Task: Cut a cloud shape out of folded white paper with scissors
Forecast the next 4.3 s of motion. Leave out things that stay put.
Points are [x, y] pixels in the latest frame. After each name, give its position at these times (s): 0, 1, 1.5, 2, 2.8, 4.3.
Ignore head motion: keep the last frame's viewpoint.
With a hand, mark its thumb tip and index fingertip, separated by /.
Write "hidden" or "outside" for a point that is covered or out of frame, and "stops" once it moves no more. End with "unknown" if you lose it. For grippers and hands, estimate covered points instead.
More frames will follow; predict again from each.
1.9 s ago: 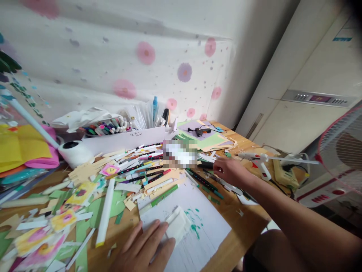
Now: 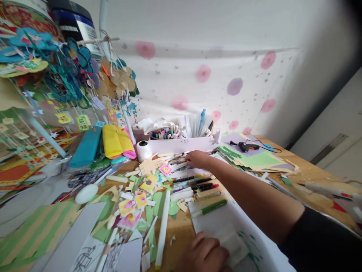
folded white paper: [232, 243] [232, 243] [232, 243] [232, 243] [232, 243] [231, 257]
thin white pen: hidden hidden [176, 145] [167, 186] [167, 186] hidden
right hand: [187, 164]/[185, 161] [184, 159]/[184, 155] [187, 154]/[187, 150] [178, 174]/[177, 172] [241, 247]/[230, 242] [250, 262]/[241, 262]

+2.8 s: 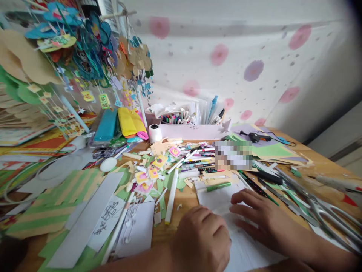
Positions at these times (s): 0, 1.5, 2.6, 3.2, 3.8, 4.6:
left hand: [230, 241]/[225, 239] [232, 252]/[228, 247] [225, 238]/[232, 231] [222, 242]/[230, 230] [223, 246]/[230, 231] [224, 263]/[230, 230]
right hand: [239, 217]/[230, 213] [247, 229]/[238, 228] [237, 221]/[230, 218] [240, 217]/[231, 214] [240, 220]/[232, 213] [243, 220]/[234, 212]

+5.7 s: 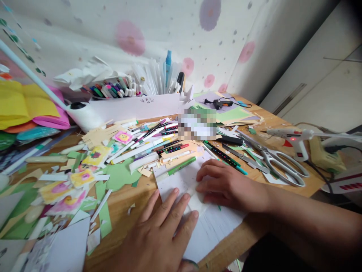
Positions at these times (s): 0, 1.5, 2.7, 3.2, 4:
folded white paper: [195, 200] [192, 204] [185, 197] [186, 198] [187, 201]
left hand: [186, 257]/[195, 216] [183, 227]/[190, 203] [174, 201]/[169, 215] [173, 195]/[172, 204] [185, 211]/[180, 203]
right hand: [203, 199]/[198, 195] [207, 199]/[202, 201] [201, 191]/[204, 195] [202, 191]/[205, 194] [198, 191]/[204, 197]

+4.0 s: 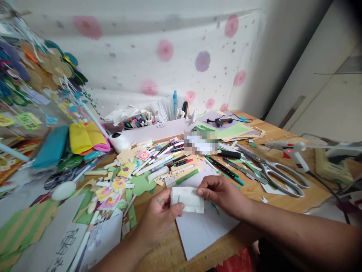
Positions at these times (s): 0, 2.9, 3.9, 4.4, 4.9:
folded white paper: [188, 199] [201, 202] [170, 173] [149, 167] [150, 171]
large silver scissors: [267, 168] [267, 168] [276, 167] [242, 176] [189, 189]
left hand: [186, 206]/[184, 202] [127, 182]/[129, 176] [175, 173]/[171, 164] [158, 166]/[150, 156] [161, 167]/[154, 157]
right hand: [195, 191]/[201, 199] [207, 197]/[212, 203] [290, 173]/[284, 160] unknown

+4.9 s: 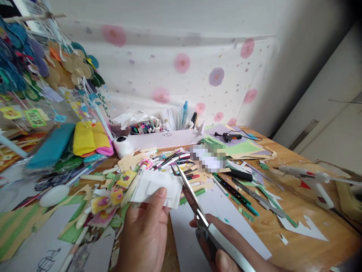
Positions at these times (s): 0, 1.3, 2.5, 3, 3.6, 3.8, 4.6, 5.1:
folded white paper: [158, 189] [165, 191] [170, 192] [171, 196] [171, 196] [169, 195] [174, 202] [174, 199]
large silver scissors: [202, 219] [218, 229] hidden [218, 231] [217, 229] [218, 231] [218, 236] [218, 237]
left hand: [171, 187]/[163, 172] [170, 185]/[168, 176] [175, 192]/[174, 174] [181, 195]/[178, 193] [178, 194]/[172, 178] [172, 189]/[166, 171] [181, 199]/[179, 183] [178, 193]/[178, 178]
right hand: outside/[192, 231] outside/[204, 230] unknown

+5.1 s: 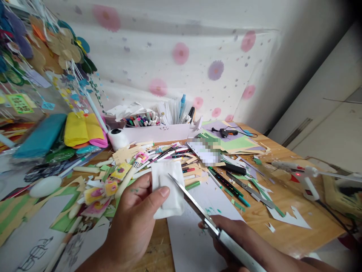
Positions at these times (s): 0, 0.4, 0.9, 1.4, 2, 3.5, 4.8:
folded white paper: [167, 189] [173, 190] [175, 190] [168, 189] [172, 194] [179, 196] [182, 201]
large silver scissors: [209, 224] [211, 217] [210, 216] [212, 218] [213, 219] [216, 218] [213, 215]
left hand: [172, 183]/[172, 168] [178, 189]/[174, 194] [179, 187]/[179, 193] [171, 185]/[170, 170] [176, 192]/[177, 175] [179, 192]/[181, 184] [183, 199]/[185, 184]
right hand: outside/[200, 230] outside/[204, 225] [230, 269]/[203, 222] [235, 271]/[205, 234] outside/[200, 225] outside/[208, 229] outside/[203, 217]

